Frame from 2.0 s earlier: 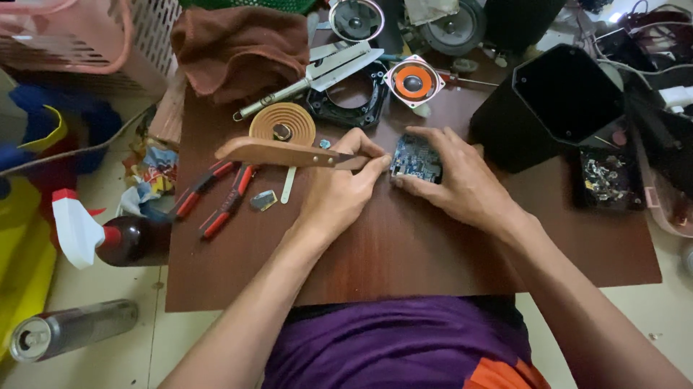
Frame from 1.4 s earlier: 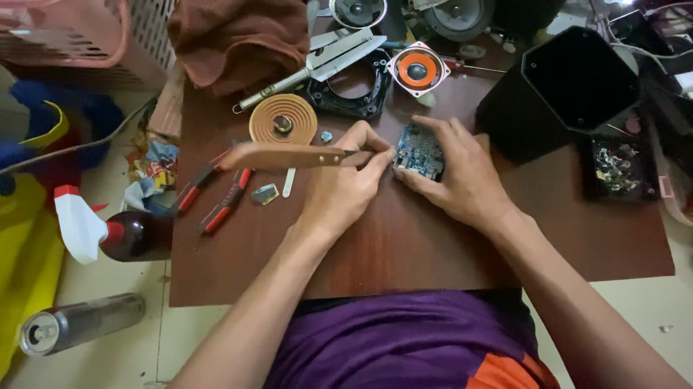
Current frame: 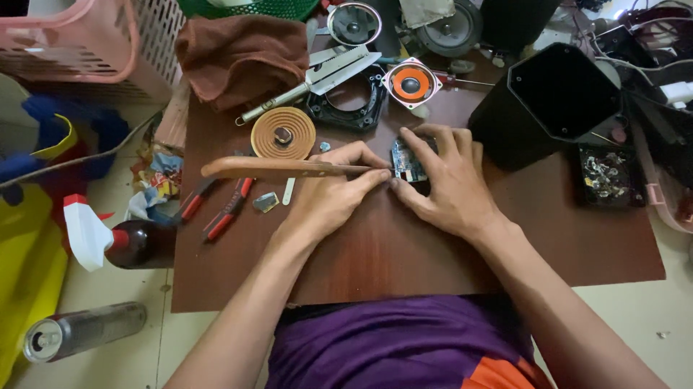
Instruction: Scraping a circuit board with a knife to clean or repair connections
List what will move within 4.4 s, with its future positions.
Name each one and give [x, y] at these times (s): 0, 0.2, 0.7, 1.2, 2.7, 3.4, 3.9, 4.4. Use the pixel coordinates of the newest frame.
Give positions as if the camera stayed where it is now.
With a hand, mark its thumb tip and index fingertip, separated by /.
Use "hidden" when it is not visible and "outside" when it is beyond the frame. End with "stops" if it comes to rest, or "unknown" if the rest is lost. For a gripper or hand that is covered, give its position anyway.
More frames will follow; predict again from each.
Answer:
wooden-handled knife: [295, 169] [298, 171] [293, 163] [304, 185] [311, 207] [306, 187] [301, 170] [299, 166]
left hand: [386, 173]/[389, 166] [384, 175]/[387, 170] [385, 170]/[387, 165] [383, 174]/[389, 172] [387, 184]/[388, 182] [386, 183]/[388, 182] [382, 180]/[386, 175] [384, 180]/[385, 175]

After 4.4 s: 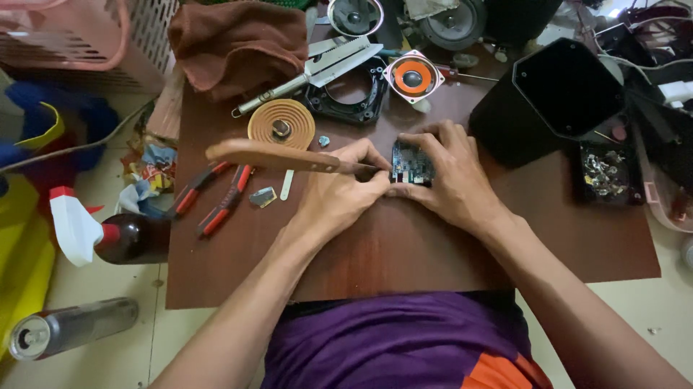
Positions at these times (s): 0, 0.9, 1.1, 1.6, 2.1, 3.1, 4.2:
wooden-handled knife: [298, 160] [307, 171] [308, 179] [291, 157] [308, 171] [310, 172] [320, 172]
right hand: [389, 193]/[400, 136] [392, 193]/[403, 137] [391, 192]/[405, 137] [392, 184]/[417, 135] [395, 186]/[423, 141] stops

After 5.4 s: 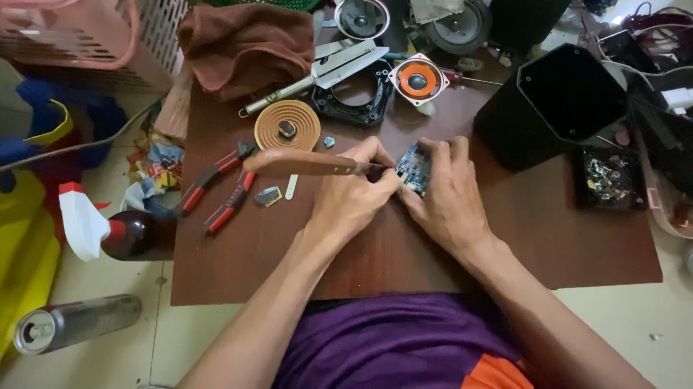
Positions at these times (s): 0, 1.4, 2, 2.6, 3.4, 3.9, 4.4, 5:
wooden-handled knife: [319, 164] [289, 146] [287, 144] [295, 123] [311, 199] [302, 177] [312, 192] [317, 197]
right hand: [395, 185]/[425, 145] [409, 169]/[409, 146] [393, 182]/[424, 135] [395, 186]/[423, 132] [399, 182]/[402, 134] [390, 189]/[413, 137] stops

